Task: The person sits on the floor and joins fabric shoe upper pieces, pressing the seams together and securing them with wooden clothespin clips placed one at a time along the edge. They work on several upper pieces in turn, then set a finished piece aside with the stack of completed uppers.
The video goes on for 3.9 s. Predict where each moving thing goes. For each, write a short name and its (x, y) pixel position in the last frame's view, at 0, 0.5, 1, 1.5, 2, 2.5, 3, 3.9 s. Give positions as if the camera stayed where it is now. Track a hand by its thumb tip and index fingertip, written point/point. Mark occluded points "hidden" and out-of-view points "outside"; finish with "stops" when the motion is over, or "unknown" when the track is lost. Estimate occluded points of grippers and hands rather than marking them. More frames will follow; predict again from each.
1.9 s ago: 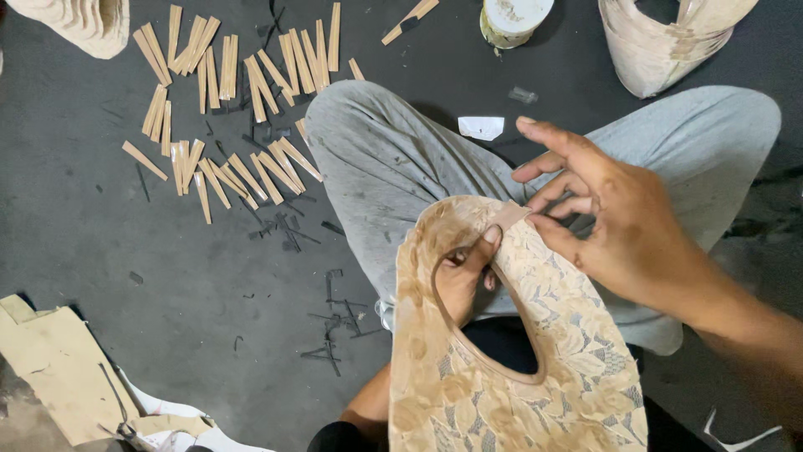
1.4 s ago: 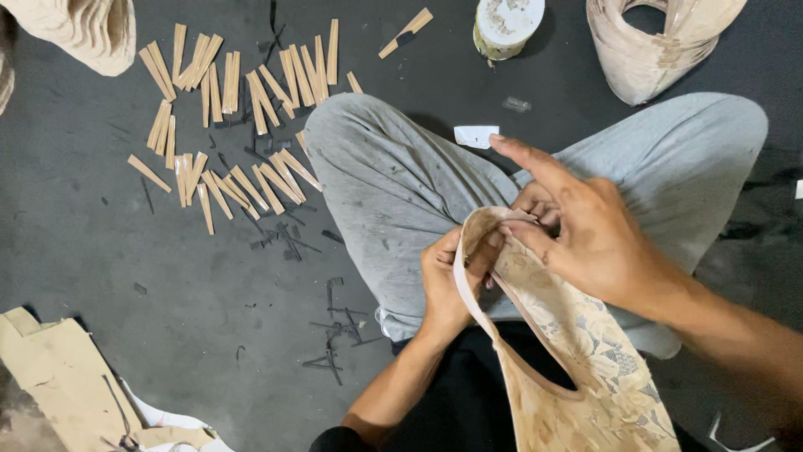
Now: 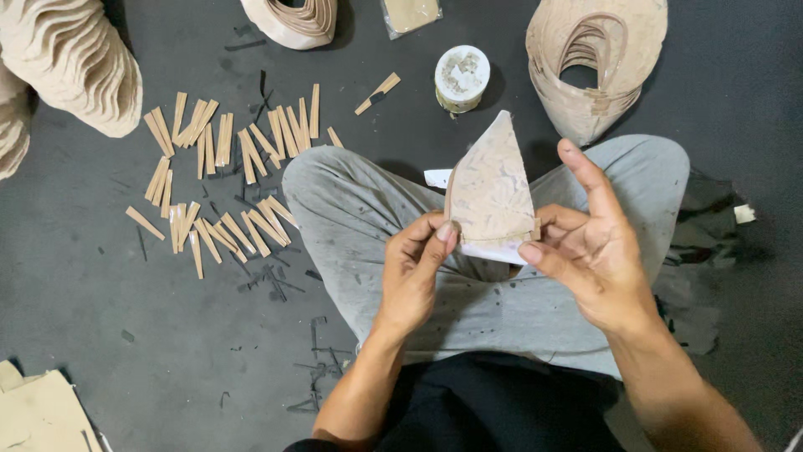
beige lace shoe upper: (492, 188) (496, 199) (497, 209) (494, 205) (490, 154) (361, 213) (512, 319) (485, 344)
left hand: (448, 229)/(464, 228) (478, 253)/(481, 255) (484, 248)/(495, 234) (473, 243)/(485, 237) (457, 221)/(460, 209) (456, 226)/(458, 221) (451, 246)/(455, 232) (457, 240)/(457, 243)
right hand: (525, 250)/(568, 146) (515, 248)/(544, 145) (513, 247)/(525, 154) (522, 241)/(539, 148) (520, 204)/(562, 102) (556, 231)/(623, 124) (481, 236)/(493, 139) (485, 228)/(480, 150)

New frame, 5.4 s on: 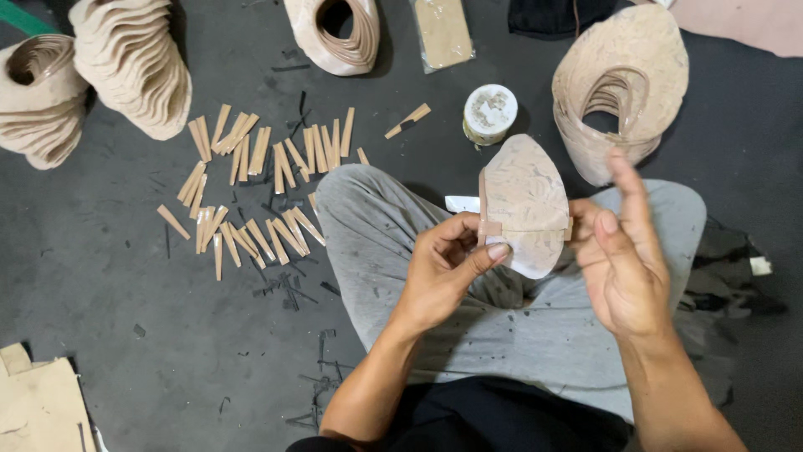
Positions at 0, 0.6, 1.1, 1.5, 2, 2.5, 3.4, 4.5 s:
beige lace shoe upper: (523, 207) (531, 242) (528, 230) (533, 247) (532, 251) (518, 221) (500, 255) (511, 241)
left hand: (501, 251)/(504, 237) (494, 246)/(507, 253) (507, 264)/(519, 252) (491, 243)/(502, 253) (506, 213)/(524, 232) (496, 265)/(510, 260) (511, 280)/(517, 263) (497, 260)/(503, 269)
right hand: (587, 218)/(617, 153) (552, 255)/(609, 156) (549, 259)/(602, 160) (551, 268)/(607, 184) (560, 267)/(607, 197) (563, 247)/(599, 183) (545, 253)/(582, 163) (553, 233)/(612, 154)

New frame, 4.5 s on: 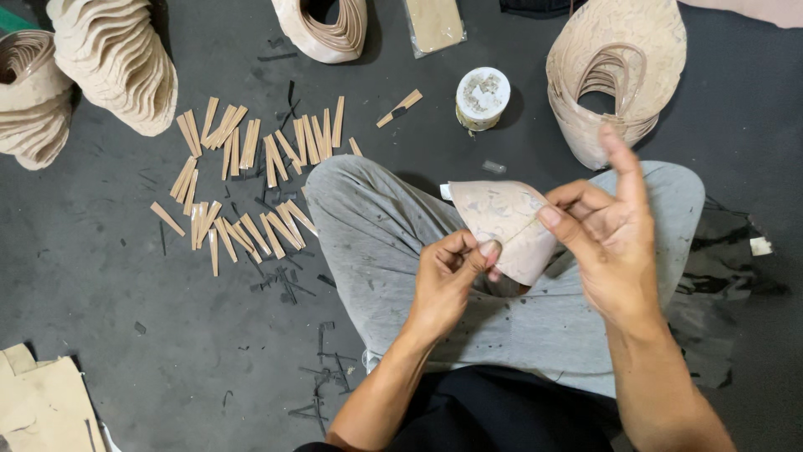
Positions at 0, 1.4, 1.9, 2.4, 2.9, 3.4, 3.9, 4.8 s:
beige lace shoe upper: (504, 226) (506, 329) (501, 307) (592, 88) (612, 50) (627, 28) stops
small bunch of beige shoe uppers: (320, 25) (320, 25) (320, 25) (320, 25) (320, 25) (320, 25) outside outside
left hand: (489, 245)/(496, 254) (488, 263)/(489, 247) (471, 240)/(480, 227) (412, 206)/(409, 178) (344, 188)/(339, 166) (340, 23)/(312, 13) (346, 27)/(336, 22) (326, 23)/(322, 22)
right hand: (544, 216)/(604, 132) (507, 251)/(517, 166) (516, 234)/(529, 169) (571, 186)/(580, 166) (563, 130)/(580, 79) (586, 75)/(609, 25) (589, 60)/(605, 17) (599, 55)/(611, 10)

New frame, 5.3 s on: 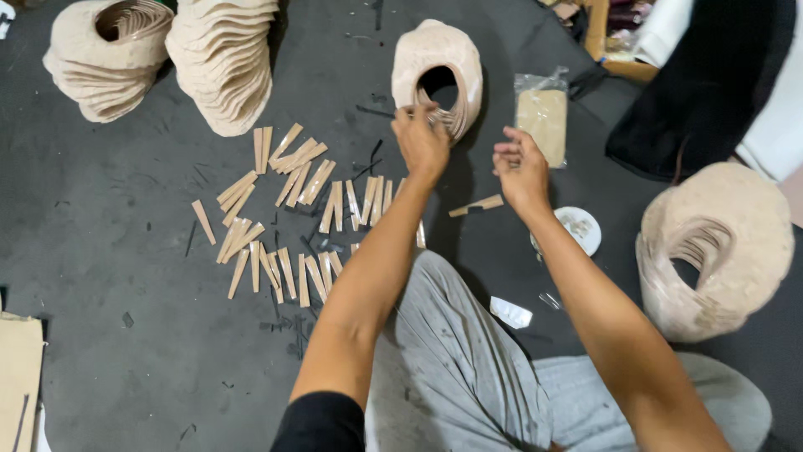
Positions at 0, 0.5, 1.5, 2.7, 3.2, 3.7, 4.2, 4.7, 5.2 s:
beige lace shoe upper: hidden hidden (449, 133) (549, 69) (561, 83) (351, 147) (381, 307) outside outside
beige lace shoe upper: hidden hidden hidden (422, 93) (354, 90) (401, 242) stops
small bunch of beige shoe uppers: (437, 79) (421, 68) (409, 135) (470, 149) (448, 94) (447, 116) stops
tan tapered strip: (476, 206) (476, 206) (476, 206) (476, 206) (476, 206) (476, 206) (482, 241) (492, 294) (535, 312)
small black scrap: (476, 210) (476, 210) (476, 210) (476, 210) (476, 210) (476, 210) (483, 246) (491, 285) hidden
left hand: (439, 118)/(432, 99) (446, 129)/(443, 124) (431, 162)/(441, 142) (408, 114)/(413, 119) (428, 89)/(418, 77) (382, 202)/(366, 166) (277, 380)/(315, 346) (470, 440)/(466, 404) (383, 365)/(379, 339)
right hand: (492, 147)/(504, 114) (449, 109)/(493, 77) (497, 142)/(517, 101) (578, 83)/(624, 32) (595, 112)/(651, 65) (474, 162)/(465, 138) (479, 211)/(470, 199) (497, 411)/(531, 334) (538, 421)/(571, 356)

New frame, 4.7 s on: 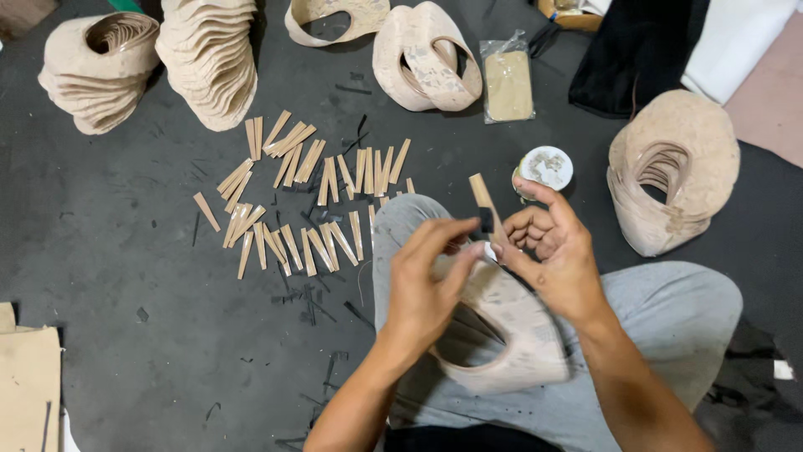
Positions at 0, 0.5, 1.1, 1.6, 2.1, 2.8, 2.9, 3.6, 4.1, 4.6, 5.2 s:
beige lace shoe upper: (502, 326) (500, 325) (538, 260) (570, 299) (582, 279) (590, 292) (590, 292) (595, 292) (594, 291) (566, 274) (583, 285)
tan tapered strip: (486, 207) (545, 231) (634, 282) (661, 301) (691, 322) (688, 357) (683, 354) (668, 348) (660, 351) (698, 359) (631, 336)
left hand: (477, 252)/(471, 224) (401, 230)/(395, 207) (513, 286)/(516, 250) (512, 280)/(547, 273) (594, 321)/(591, 275) (597, 344)/(594, 298) (596, 344)/(594, 298) (599, 345)/(599, 300) (594, 342)/(594, 295) (581, 318)/(577, 279) (590, 334)/(586, 287)
right hand: (498, 249)/(516, 180) (533, 264)/(553, 209) (592, 311)/(637, 237) (622, 348)/(684, 265) (701, 335)/(745, 274) (661, 349)/(710, 270) (658, 345)/(710, 266) (648, 339)/(697, 261) (645, 343)/(694, 265) (713, 348)/(771, 267) (640, 331)/(676, 253)

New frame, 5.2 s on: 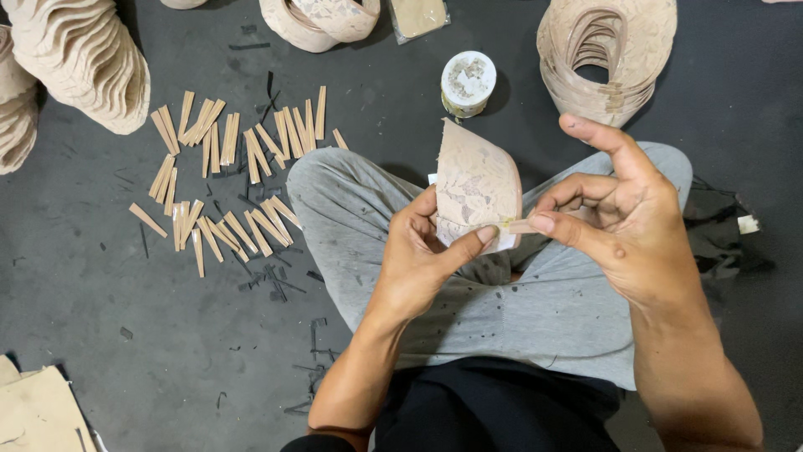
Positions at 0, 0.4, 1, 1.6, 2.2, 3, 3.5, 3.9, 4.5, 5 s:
beige lace shoe upper: (478, 186) (478, 187) (476, 188) (463, 188) (444, 193) (445, 193) (452, 180) (485, 140) (619, 124) (529, 290)
tan tapered strip: (533, 225) (532, 224) (539, 221) (575, 191) (548, 185) (525, 172) (505, 215) (503, 192) (524, 204) (501, 213)
left hand: (492, 234)/(483, 187) (491, 235)/(483, 190) (499, 237)/(483, 186) (493, 227)/(485, 198) (493, 240)/(481, 212) (488, 229)/(474, 204) (490, 226)/(479, 200) (483, 231)/(482, 199) (476, 213)/(485, 185) (465, 220)/(467, 214)
right hand: (537, 217)/(563, 125) (534, 216)/(559, 125) (530, 217)/(558, 122) (531, 206)/(614, 112) (525, 209)/(612, 91) (518, 223)/(594, 136) (505, 219)/(575, 120) (589, 163)/(557, 142) (592, 238)/(592, 197) (521, 240)/(520, 166)

